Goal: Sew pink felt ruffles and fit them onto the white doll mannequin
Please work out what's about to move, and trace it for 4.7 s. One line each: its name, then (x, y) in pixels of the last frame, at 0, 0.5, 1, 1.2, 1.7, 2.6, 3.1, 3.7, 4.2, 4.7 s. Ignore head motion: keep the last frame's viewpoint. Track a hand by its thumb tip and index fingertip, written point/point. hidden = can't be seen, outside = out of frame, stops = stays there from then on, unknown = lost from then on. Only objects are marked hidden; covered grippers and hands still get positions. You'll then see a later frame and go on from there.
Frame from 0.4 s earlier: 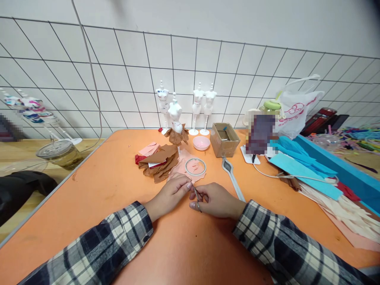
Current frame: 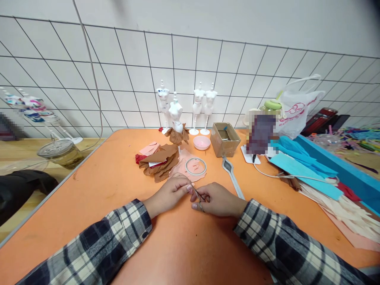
small metal scissors: (199, 197) (199, 196) (200, 197) (200, 197) (200, 198) (201, 199) (199, 198) (199, 180) (201, 183) (200, 186)
small pink fabric piece: (191, 188) (190, 189) (190, 190) (190, 190) (190, 190) (191, 191) (191, 192) (185, 180) (175, 174) (190, 187)
left hand: (194, 185)/(191, 198) (195, 187)/(190, 198) (196, 189)/(190, 199) (196, 190)/(190, 200) (195, 189)/(190, 200) (195, 190)/(190, 200) (194, 190)/(190, 200) (182, 174)/(186, 186) (186, 176)/(181, 176) (200, 198)/(192, 193)
right hand: (193, 207)/(194, 204) (195, 208)/(196, 208) (197, 209)/(196, 210) (197, 209)/(198, 211) (196, 211)/(198, 213) (199, 209)/(199, 212) (196, 209)/(195, 211) (195, 192)/(199, 189) (199, 193)/(201, 191) (201, 193)/(201, 195)

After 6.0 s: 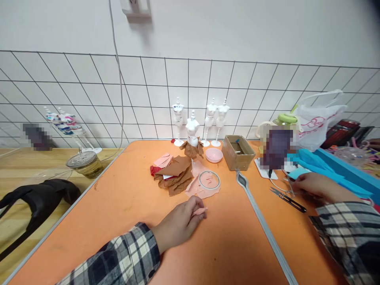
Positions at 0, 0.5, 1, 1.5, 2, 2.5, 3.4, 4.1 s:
small pink fabric piece: (200, 211) (196, 203) (198, 197) (195, 198) (203, 203) (202, 200) (205, 206) (205, 210)
black thread snips: (290, 200) (282, 205) (277, 209) (244, 205) (251, 207) stops
left hand: (202, 213)/(204, 209) (198, 205)/(200, 203) (199, 204)/(199, 195) (196, 197)/(199, 196) (200, 197)/(198, 190) (206, 200)/(201, 204) (206, 208)/(204, 197) (206, 203)/(202, 205)

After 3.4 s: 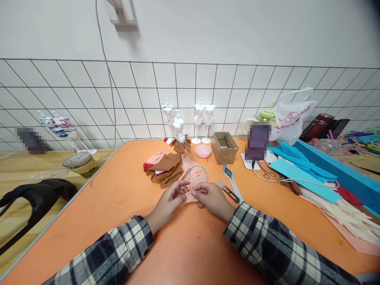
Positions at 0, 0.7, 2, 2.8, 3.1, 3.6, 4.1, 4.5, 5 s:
small pink fabric piece: (191, 195) (191, 199) (190, 193) (186, 197) (186, 198) (185, 199) (185, 204) (184, 195) (191, 195)
left hand: (191, 196)/(190, 187) (191, 192)/(189, 195) (187, 193)/(189, 192) (189, 200)/(192, 194) (189, 194)/(189, 197) (191, 194)/(188, 202) (191, 203)/(190, 207) (188, 191)/(186, 200) (192, 193)/(194, 192)
right hand: (190, 193)/(191, 194) (193, 195)/(193, 192) (196, 191)/(195, 188) (194, 197)/(191, 198) (194, 199)/(190, 192) (193, 196)/(191, 196) (197, 203)/(190, 210) (200, 187)/(197, 174) (190, 192)/(190, 191)

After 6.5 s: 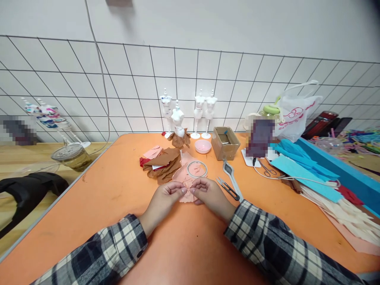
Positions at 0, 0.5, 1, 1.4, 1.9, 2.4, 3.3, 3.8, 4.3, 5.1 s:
left hand: (188, 189)/(187, 190) (185, 191)/(187, 190) (190, 193)/(188, 196) (193, 196)/(191, 198) (192, 195)/(191, 202) (190, 191)/(189, 195) (185, 188)/(184, 190) (187, 192)/(186, 194) (188, 192)/(187, 193) (185, 190)/(186, 190)
right hand: (188, 191)/(191, 189) (193, 195)/(191, 192) (193, 192)/(187, 189) (191, 193)/(191, 193) (191, 191)/(191, 191) (190, 189)/(191, 189) (191, 189)/(192, 190) (191, 187)/(190, 192) (188, 194)/(190, 194) (191, 192)/(190, 182)

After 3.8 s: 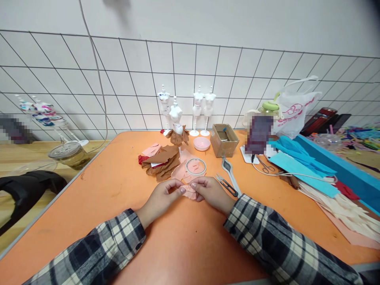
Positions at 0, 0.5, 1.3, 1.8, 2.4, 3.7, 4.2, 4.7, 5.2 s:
small pink fabric piece: (189, 192) (188, 193) (185, 187) (188, 193) (189, 200) stops
white tape roll: (195, 167) (195, 167) (195, 167) (195, 167) (196, 166) (191, 180) (187, 168) (187, 169) (184, 172)
left hand: (186, 189)/(185, 191) (187, 189)/(185, 190) (184, 187)/(185, 187) (184, 190)/(185, 183) (189, 174)/(192, 172) (182, 192)/(188, 186) (182, 185)/(195, 180) (184, 185)/(195, 178) (186, 183)/(189, 181)
right hand: (189, 184)/(189, 189) (186, 190)/(189, 190) (190, 189)/(189, 179) (190, 192)/(190, 194) (209, 170)/(203, 165) (202, 177)/(198, 172) (199, 179)/(199, 168) (198, 175)/(201, 176) (202, 173)/(199, 173)

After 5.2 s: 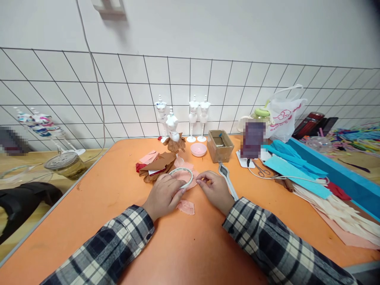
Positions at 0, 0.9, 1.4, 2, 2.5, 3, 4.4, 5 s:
white tape roll: (181, 179) (183, 179) (178, 174) (179, 194) (183, 197) (187, 182) (179, 180) (168, 169)
left hand: (183, 190)/(187, 187) (186, 189)/(188, 189) (181, 184)/(182, 186) (174, 189)/(169, 197) (179, 187)/(169, 196) (180, 180)/(187, 186) (188, 183)/(190, 184) (173, 171)/(173, 168)
right hand: (199, 180)/(196, 180) (195, 182)/(193, 179) (211, 171)/(211, 173) (201, 185)/(188, 196) (192, 210)/(183, 210) (193, 192)/(193, 186) (192, 190)/(194, 193) (194, 192)/(191, 190)

